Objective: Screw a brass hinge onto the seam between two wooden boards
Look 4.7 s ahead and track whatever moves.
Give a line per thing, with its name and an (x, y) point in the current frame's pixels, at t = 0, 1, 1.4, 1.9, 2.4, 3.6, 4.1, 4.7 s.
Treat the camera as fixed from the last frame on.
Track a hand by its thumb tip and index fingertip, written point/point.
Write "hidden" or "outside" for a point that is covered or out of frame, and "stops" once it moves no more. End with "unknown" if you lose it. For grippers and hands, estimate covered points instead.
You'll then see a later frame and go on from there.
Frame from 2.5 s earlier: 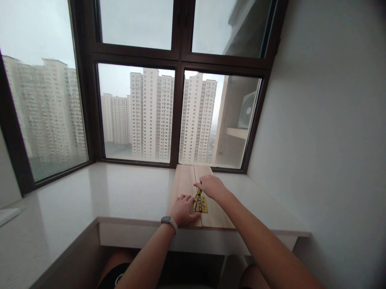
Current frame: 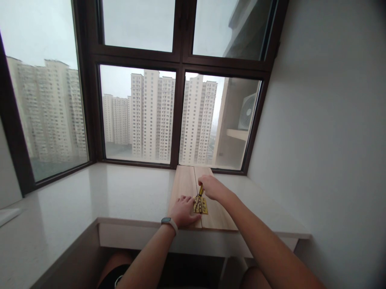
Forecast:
right hand: (205, 189)/(201, 188) (196, 186)/(203, 186) (199, 189)/(200, 188) (203, 188)/(200, 187) (202, 188)/(201, 187) (205, 188)/(201, 188) (200, 188)/(203, 188) unknown

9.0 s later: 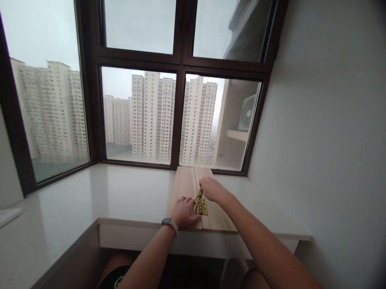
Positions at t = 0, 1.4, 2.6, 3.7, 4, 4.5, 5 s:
right hand: (202, 190)/(202, 189) (201, 190)/(199, 190) (199, 191)/(201, 191) (198, 193)/(202, 191) (199, 198)/(200, 193) (199, 194)/(202, 192) (201, 197)/(201, 194)

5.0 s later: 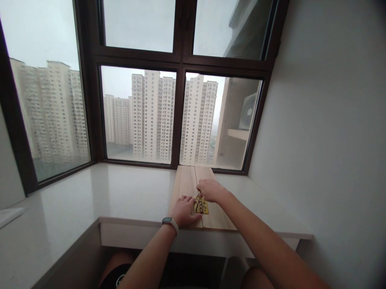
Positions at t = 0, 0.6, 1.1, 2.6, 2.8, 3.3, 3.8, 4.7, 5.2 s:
right hand: (201, 196)/(201, 193) (199, 193)/(201, 189) (200, 197)/(201, 194) (200, 196)/(200, 192) (199, 197)/(200, 193) (205, 186)/(204, 185) (205, 191)/(203, 190) (202, 186)/(201, 185) (201, 190)/(199, 190)

